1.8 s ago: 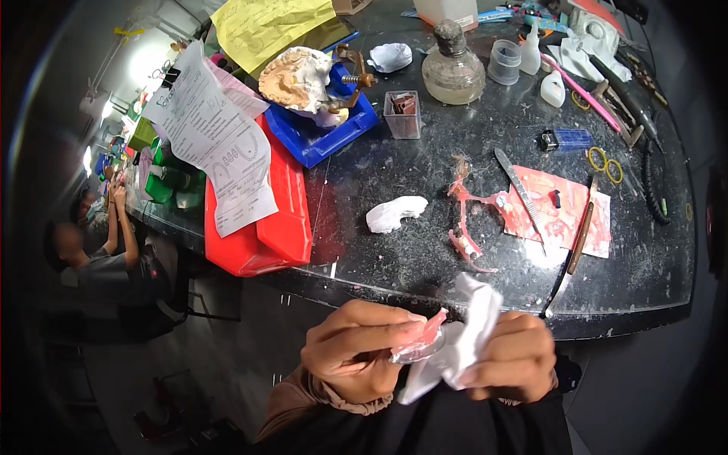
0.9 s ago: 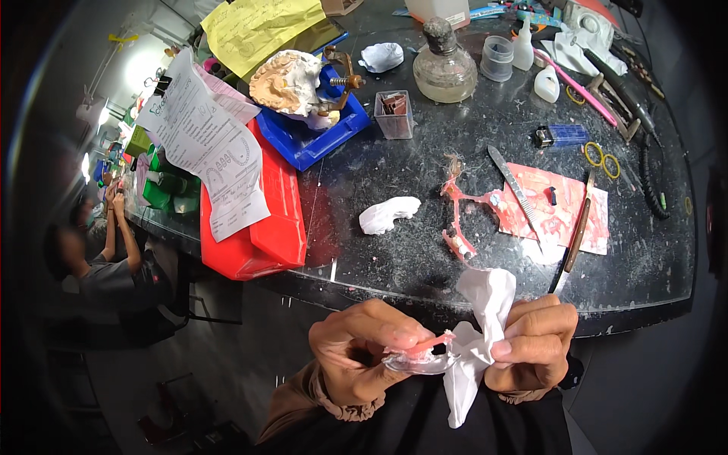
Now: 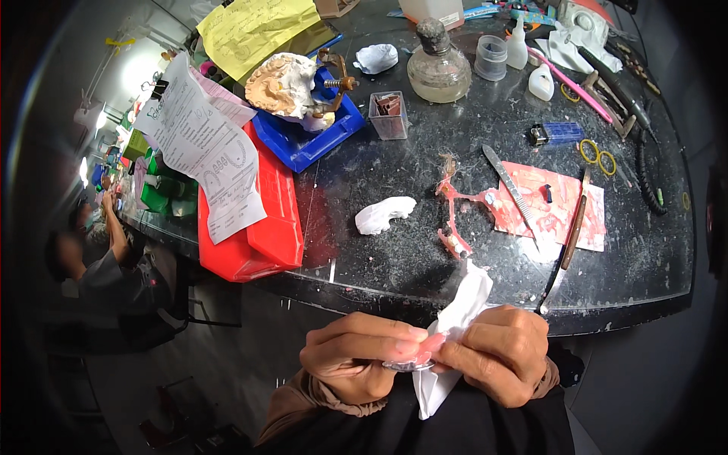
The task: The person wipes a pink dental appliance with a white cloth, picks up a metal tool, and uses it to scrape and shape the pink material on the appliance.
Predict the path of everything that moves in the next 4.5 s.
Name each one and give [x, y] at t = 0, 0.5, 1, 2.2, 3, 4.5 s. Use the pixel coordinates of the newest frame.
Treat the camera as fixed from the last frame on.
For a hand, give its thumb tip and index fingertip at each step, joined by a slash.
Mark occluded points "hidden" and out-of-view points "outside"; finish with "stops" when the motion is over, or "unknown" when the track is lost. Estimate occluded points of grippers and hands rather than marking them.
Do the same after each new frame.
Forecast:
pink dental appliance with silver foil: [417, 354] [376, 362] [391, 376] [393, 380] [399, 376] [395, 357]
white wiping cloth: [453, 330] [458, 337] [428, 333] [418, 335] [409, 329] [409, 300]
left hand: [406, 345]/[404, 345] [375, 354]/[331, 362] [396, 368]/[358, 380] [366, 392]/[379, 367] [386, 370]/[379, 369] [387, 349]/[381, 348]
right hand: [445, 360]/[441, 340] [457, 357]/[461, 344] [426, 372]/[422, 362] [426, 378]/[419, 366] [413, 353]/[417, 349] [412, 344]/[414, 335]

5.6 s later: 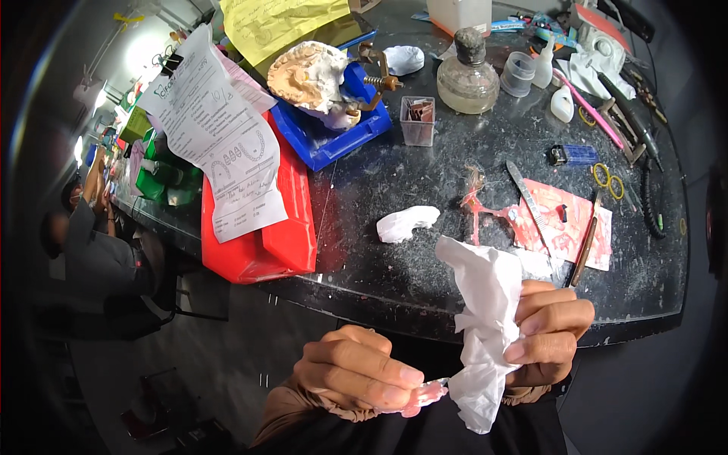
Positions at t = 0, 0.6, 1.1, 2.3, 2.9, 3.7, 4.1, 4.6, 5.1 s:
pink dental appliance with silver foil: [424, 395] [435, 391] [448, 385] [440, 358] [435, 361] [450, 351] [455, 342] [449, 350] [464, 346]
white wiping cloth: [486, 324] [482, 341] [476, 341] [482, 338] [476, 388] [472, 409] [473, 413] [473, 401] [465, 396]
left hand: [426, 399]/[395, 399] [426, 401]/[402, 394] [435, 385]/[424, 392] [422, 356]/[437, 355] [427, 365]/[429, 342] [435, 342]/[451, 341] [445, 346]/[451, 328] [454, 353]/[444, 326] [444, 373]/[443, 332]
right hand: [487, 362]/[506, 353] [484, 430]/[458, 391] [461, 429]/[445, 387] [435, 430]/[430, 390] [467, 415]/[464, 366] [438, 397]/[442, 362] [443, 397]/[452, 364] [451, 358]/[464, 341] [465, 360]/[486, 344]

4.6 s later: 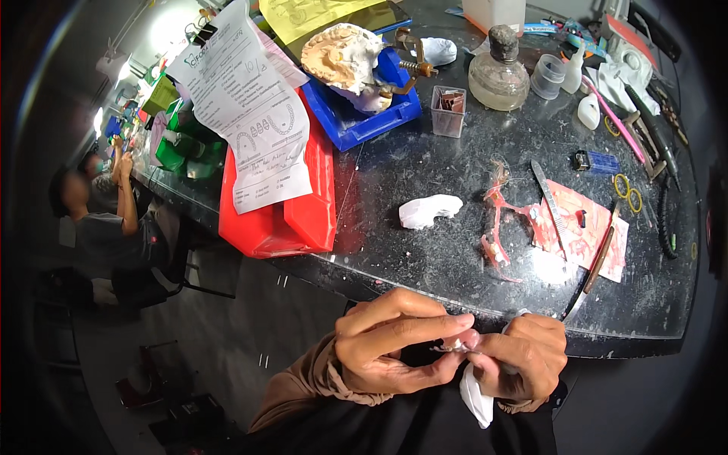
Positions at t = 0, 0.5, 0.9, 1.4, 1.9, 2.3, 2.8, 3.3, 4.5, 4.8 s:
pink dental appliance with silver foil: [460, 342] [475, 339] [463, 348] [472, 340] [467, 350] [459, 377] [435, 381] [425, 372] [424, 376] [422, 382]
white wiping cloth: [477, 397] [469, 392] [471, 393] [481, 401] [487, 407] [496, 415] [473, 392] [453, 390] [454, 382] [451, 387]
left hand: [464, 346]/[458, 316] [452, 365]/[456, 323] [446, 373]/[443, 341] [446, 368]/[433, 353] [422, 349]/[426, 350] [448, 383]/[467, 345] [425, 382]/[429, 361] [405, 378]/[418, 359] [407, 373]/[425, 362] [404, 375]/[421, 364]
right hand: [460, 351]/[476, 334] [474, 354]/[497, 340] [465, 355]/[484, 344] [468, 357]/[492, 343] [475, 359]/[492, 348] [470, 382]/[483, 362] [470, 368]/[485, 358] [443, 385]/[444, 377] [439, 375]/[437, 387] [438, 376]/[433, 389]

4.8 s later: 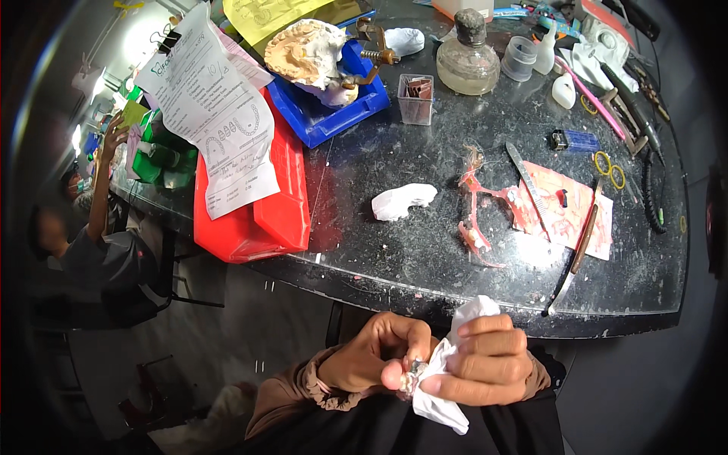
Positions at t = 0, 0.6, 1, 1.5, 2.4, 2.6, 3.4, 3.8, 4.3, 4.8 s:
pink dental appliance with silver foil: [411, 378] [407, 381] [398, 358] [393, 379] [415, 381] [419, 392] [422, 399] [423, 394] [415, 392] [410, 393]
white wiping cloth: [441, 381] [456, 386] [428, 361] [483, 404] [460, 372] [463, 370] [457, 369] [449, 364] stops
left hand: [390, 372]/[408, 360] [372, 372]/[397, 362] [368, 365]/[385, 349] [360, 399]/[367, 371] [405, 400]/[384, 384] [386, 397]/[380, 393] [375, 407]/[375, 407] [364, 400]/[368, 405] [384, 408]/[342, 379] [374, 403]/[346, 384]
right hand: [428, 370]/[423, 384] [451, 386]/[446, 368] [427, 372]/[415, 372] [488, 419]/[483, 399] [437, 389]/[438, 383] [440, 392]/[447, 392] [444, 391]/[447, 382] [435, 386]/[445, 374] [418, 392]/[442, 373] [414, 397]/[433, 374]

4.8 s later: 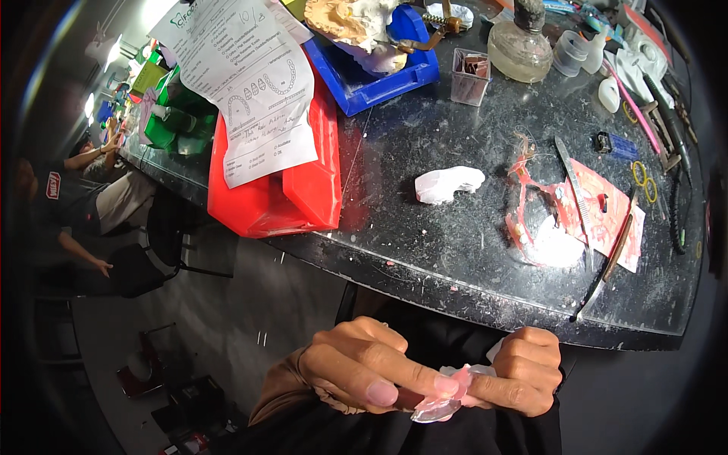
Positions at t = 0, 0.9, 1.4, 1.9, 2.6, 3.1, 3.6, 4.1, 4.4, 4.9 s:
white wiping cloth: [478, 369] [476, 369] [477, 369] [478, 370] [496, 372] [489, 374] [498, 381] stops
left hand: [405, 407]/[385, 391] [399, 408]/[403, 408] [402, 408]/[404, 408] [396, 410]/[401, 410] [412, 403]/[405, 401] [414, 401]/[411, 396] [417, 399]/[413, 387] [425, 407]/[419, 396] [426, 403]/[421, 393] [415, 407]/[416, 402]
right hand: [443, 399]/[466, 376] [445, 402]/[477, 375] [445, 399]/[480, 374] [448, 401]/[482, 375] [447, 410]/[485, 384] [451, 402]/[482, 384] [457, 415]/[483, 393] [452, 417]/[486, 393] [448, 426]/[488, 396] [451, 425]/[486, 389]

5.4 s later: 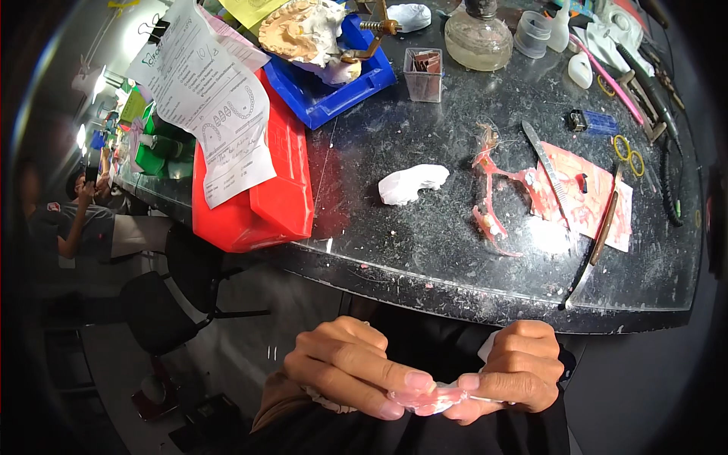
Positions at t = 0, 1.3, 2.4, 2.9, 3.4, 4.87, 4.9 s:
pink dental appliance with silver foil: [432, 398] [400, 312] [430, 354] [436, 361] [458, 356] [454, 372] [455, 373]
white wiping cloth: [488, 351] [653, 130] stops
silver metal scalpel: [547, 167] [547, 167] [540, 160] [539, 173] [631, 310] [518, 402] [519, 403]
left hand: [394, 404]/[391, 404] [390, 323]/[408, 289] [429, 355]/[433, 339] [439, 360]/[444, 350] [460, 359]/[473, 333] [456, 359]/[449, 360] [457, 358]/[450, 360]
right hand: [434, 417]/[467, 375] [644, 244]/[660, 213] [570, 213]/[577, 200] [576, 212]/[583, 208] [641, 335]/[652, 311] [470, 397]/[484, 403] [470, 395]/[484, 402]

